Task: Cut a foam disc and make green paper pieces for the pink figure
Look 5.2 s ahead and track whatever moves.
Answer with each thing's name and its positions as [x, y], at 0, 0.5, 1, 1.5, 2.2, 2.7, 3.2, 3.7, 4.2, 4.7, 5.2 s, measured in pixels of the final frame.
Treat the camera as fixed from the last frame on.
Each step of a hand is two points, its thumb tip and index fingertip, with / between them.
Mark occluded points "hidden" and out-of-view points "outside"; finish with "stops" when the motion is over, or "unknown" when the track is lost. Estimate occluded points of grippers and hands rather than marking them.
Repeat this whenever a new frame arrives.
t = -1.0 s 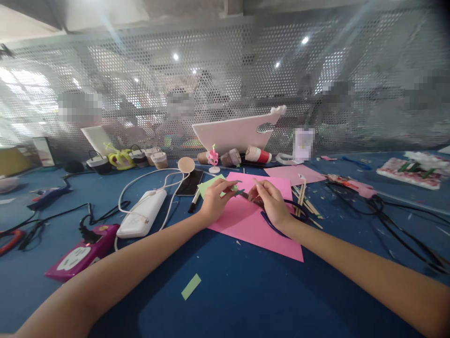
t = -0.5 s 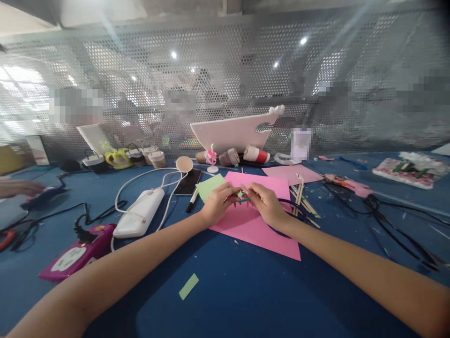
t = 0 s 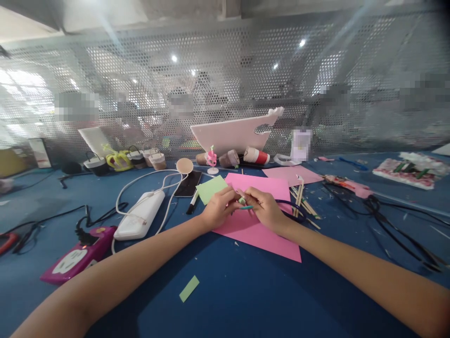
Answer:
left hand: [243, 204]/[239, 206] [238, 194]/[235, 207] [238, 195]/[235, 207] [236, 193]/[240, 202] [250, 209]/[242, 205] [251, 212]/[241, 207] [237, 198]/[234, 210] [237, 199]/[234, 211] [237, 194]/[236, 208] [235, 197]/[234, 208] [236, 193]/[234, 204]

